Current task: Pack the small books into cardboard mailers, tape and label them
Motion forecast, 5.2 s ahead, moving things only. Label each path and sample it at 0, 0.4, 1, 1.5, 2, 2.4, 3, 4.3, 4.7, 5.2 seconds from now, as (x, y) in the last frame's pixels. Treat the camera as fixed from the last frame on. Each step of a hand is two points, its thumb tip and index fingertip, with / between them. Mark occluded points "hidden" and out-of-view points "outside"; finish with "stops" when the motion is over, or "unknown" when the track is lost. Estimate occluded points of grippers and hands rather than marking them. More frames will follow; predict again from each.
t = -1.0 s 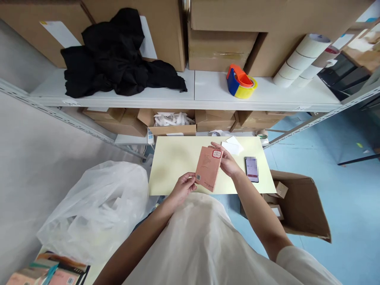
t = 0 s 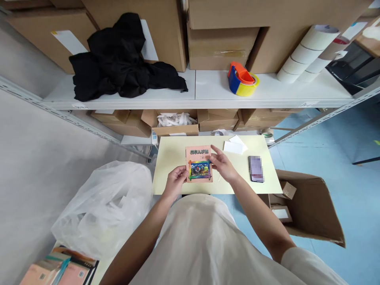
small pink book: (199, 165) (188, 166) (168, 148) stops
orange and blue tape dispenser with yellow tape roll: (243, 81) (243, 81) (243, 81) (243, 81) (243, 81) (243, 81) (243, 81) (232, 166) stops
left hand: (189, 172)/(189, 170) (179, 171)/(179, 169) (163, 155)/(163, 152) (162, 155)/(164, 149) (172, 151)/(173, 148) (227, 110)/(222, 105) (244, 82)/(236, 81) unknown
right hand: (209, 158)/(208, 147) (197, 175)/(198, 161) (173, 155)/(174, 147) (173, 154)/(174, 146) (197, 159)/(199, 152) (253, 104)/(257, 99) unknown

